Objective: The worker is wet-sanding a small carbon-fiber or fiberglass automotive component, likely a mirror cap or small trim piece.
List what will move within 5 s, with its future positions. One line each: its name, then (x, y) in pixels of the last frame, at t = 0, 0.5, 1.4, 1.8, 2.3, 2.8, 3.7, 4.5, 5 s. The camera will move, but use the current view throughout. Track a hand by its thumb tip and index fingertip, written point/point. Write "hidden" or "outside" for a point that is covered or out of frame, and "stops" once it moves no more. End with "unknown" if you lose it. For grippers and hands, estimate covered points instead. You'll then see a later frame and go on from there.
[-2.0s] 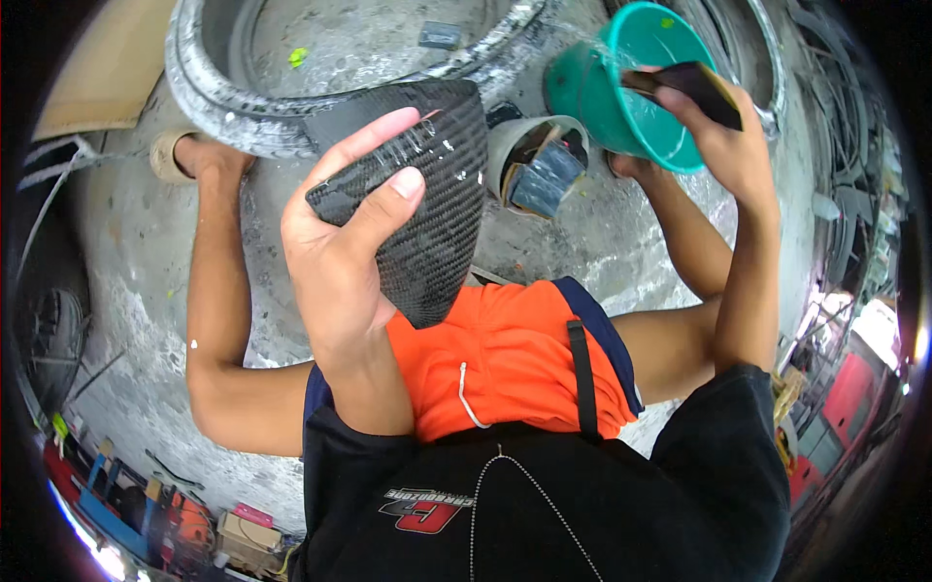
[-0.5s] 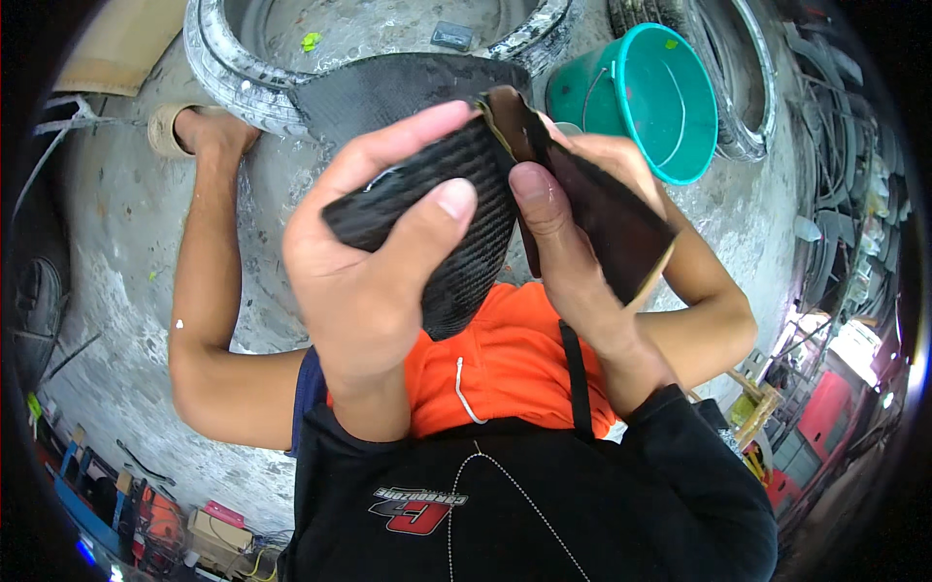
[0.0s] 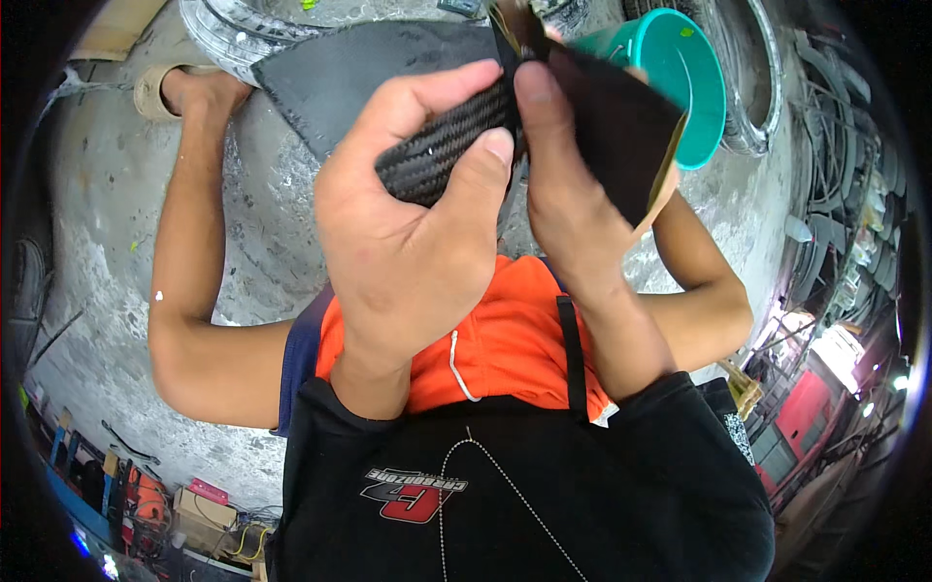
carbon-fiber mirror cap: (422, 124) (430, 118) (435, 126) (426, 143) (419, 141) (435, 121) (432, 111) (435, 138) (407, 137)
folded black sandpaper sheet: (612, 128) (592, 169) (819, 93) (571, 203) (565, 263) (629, 171) (587, 214) (586, 132) (587, 207)
thin brown sanding stick: (517, 29) (519, 65) hidden hidden hidden (497, 102) (489, 107) outside hidden
left hand: (508, 142)/(496, 81) (490, 124)/(483, 78) (415, 120)/(398, 45) (395, 145)/(377, 60) (372, 143)/(372, 59) (414, 128)/(388, 51) (435, 113)/(410, 59) (439, 132)/(407, 70) (356, 177)/(331, 87)
right hand: (521, 109)/(549, 60) (504, 124)/(536, 70) (726, 77)/outside (622, 146)/(463, 78) (603, 200)/(483, 140) (534, 132)/(544, 104) (512, 150)/(517, 89) (511, 58)/(527, 1) (618, 160)/(482, 95)

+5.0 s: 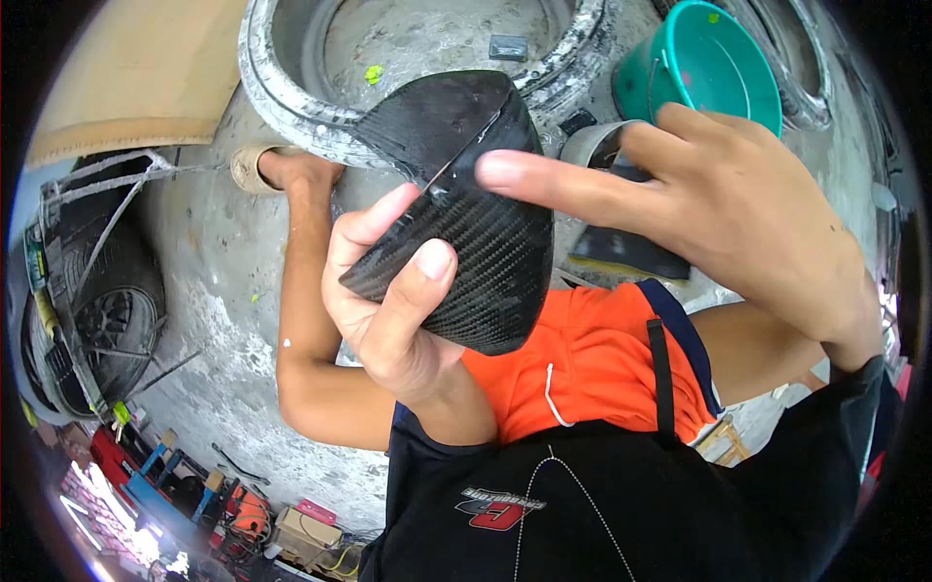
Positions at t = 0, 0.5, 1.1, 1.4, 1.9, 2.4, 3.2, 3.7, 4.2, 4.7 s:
carbon-fiber mirror cap: (466, 218) (474, 229) (476, 225) (485, 233) (482, 223) (444, 232) (455, 246) stops
folded black sandpaper sheet: (626, 247) (608, 280) (728, 213) (595, 177) (601, 265) (610, 245) (586, 289) (600, 288) (591, 317) (601, 317)
thin brown sanding stick: hidden hidden (596, 154) (564, 167) (518, 187) hidden hidden hidden hidden hidden
left hand: (432, 255)/(400, 188) (443, 256)/(410, 180) (435, 217)/(409, 149) (475, 208)/(441, 154) (480, 202)/(445, 154) (376, 227)/(364, 159) (408, 235)/(399, 160) (408, 253)/(406, 174) (423, 260)/(418, 182) (422, 265)/(416, 188)
right hand: (658, 193)/(514, 174) (630, 222)/(497, 217) (642, 203)/(617, 148) (524, 180)/(514, 147) (533, 210)/(517, 175) (628, 193)/(481, 140) (627, 226)/(481, 215) (630, 243)/(476, 206) (623, 263)/(492, 225) (637, 264)/(497, 218)

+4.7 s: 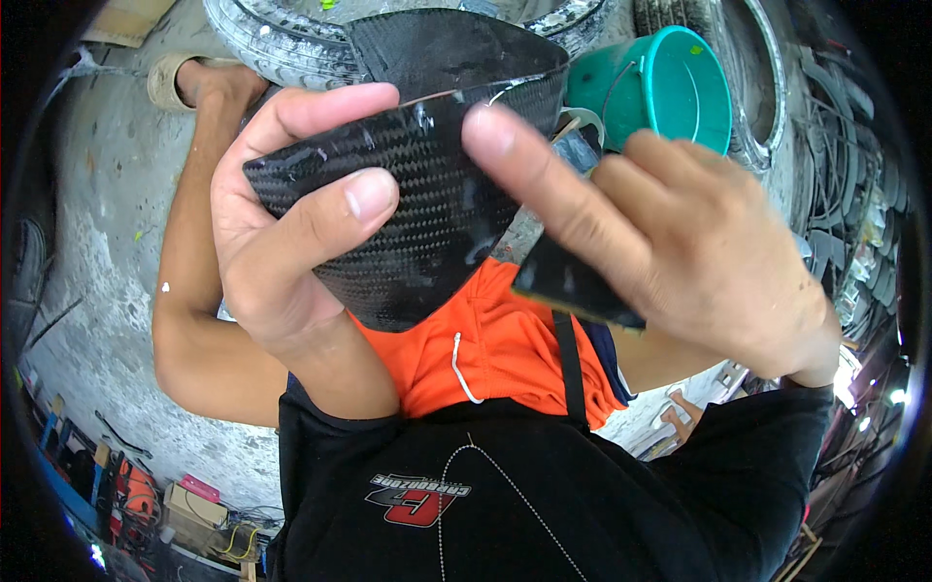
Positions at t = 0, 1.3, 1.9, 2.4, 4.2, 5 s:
carbon-fiber mirror cap: (422, 172) (389, 140) (547, 89) (649, 119) (431, 191) (452, 223)
folded black sandpaper sheet: (571, 284) (727, 185) (652, 120) (674, 105) (568, 183) (706, 250)
left hand: (368, 185)/(378, 91) (289, 149)/(339, 59) (316, 43)/outside (542, 75)/(527, 29) (322, 54)/(380, 11) (456, 106)/(474, 123)
right hand: (603, 235)/(479, 145) (707, 176)/(703, 118) (655, 131)/(657, 118) (677, 119)/(677, 104) (581, 153)/(481, 92) (640, 268)/(648, 130)

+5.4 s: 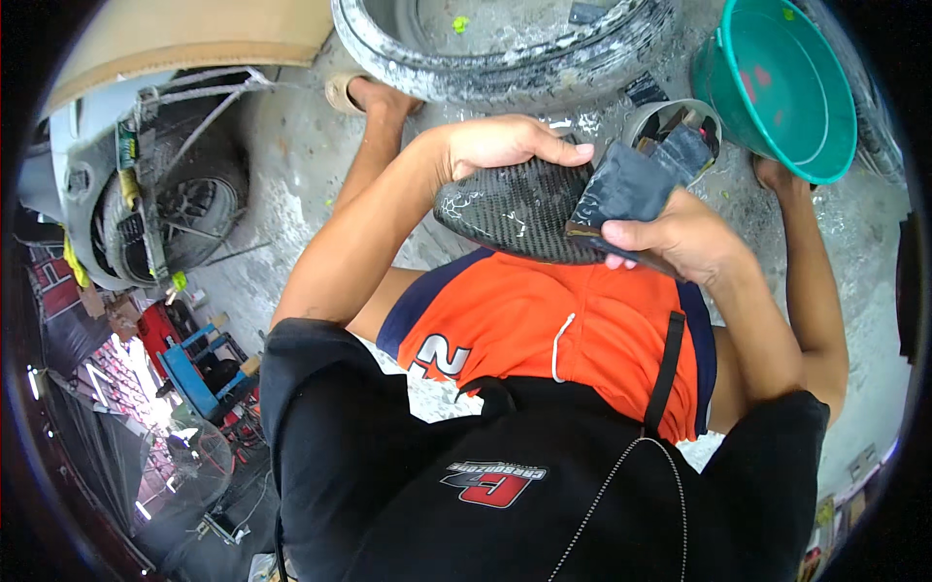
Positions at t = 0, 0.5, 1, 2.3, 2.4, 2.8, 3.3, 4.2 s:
carbon-fiber mirror cap: (521, 204) (482, 126) (500, 91) stops
folded black sandpaper sheet: (626, 192) (553, 113) (646, 110) (561, 138) (561, 143) (568, 179) (574, 205) (569, 207)
thin brown sanding stick: (585, 237) (521, 144) (606, 117) (668, 147) hidden hidden hidden hidden
bunch of used sandpaper pieces: (681, 153) (681, 153) (681, 153) (681, 153) (681, 153) (681, 153) (681, 153) (664, 141)
left hand: (589, 146)/(587, 171) (423, 138)/(418, 101) (459, 98)/(434, 93) (527, 153)/(518, 122) (530, 154)/(524, 121) (539, 180)/(550, 153) (558, 201)/(580, 188) (555, 197)/(577, 187)
right hand: (604, 230)/(588, 184) (536, 134)/(533, 136) (613, 114)/(616, 111) (685, 158)/(680, 137) (685, 143)/(681, 127) (655, 135)/(656, 108) (676, 200)/(709, 142) (686, 155)/(688, 127)

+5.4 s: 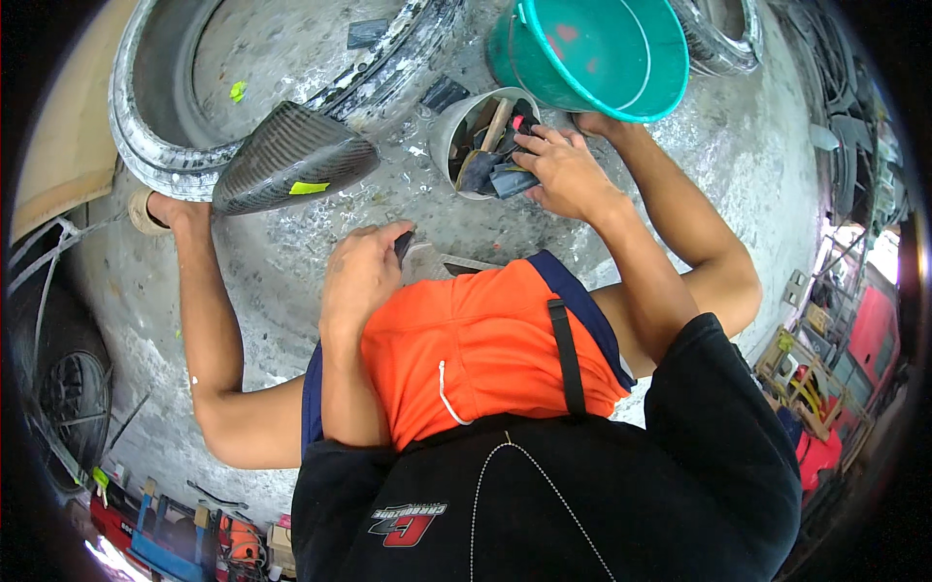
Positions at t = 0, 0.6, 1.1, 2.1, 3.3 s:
folded black sandpaper sheet: (403, 244) (407, 253) (436, 239) hidden hidden
small white pail: (485, 143) (485, 143) (485, 143) (484, 166) (493, 203)
bunch of used sandpaper pieces: (499, 172) (503, 166) (521, 171) (495, 188) (504, 216)
left hand: (385, 250)/(403, 225) (389, 247)/(409, 226) (424, 233)/(436, 180) (468, 219)/(460, 203) (460, 236)/(446, 220)
right hand: (535, 189)/(517, 157) (504, 194)/(499, 161) (494, 212)/(484, 174) (510, 168)/(506, 163) (519, 253)/(502, 216)

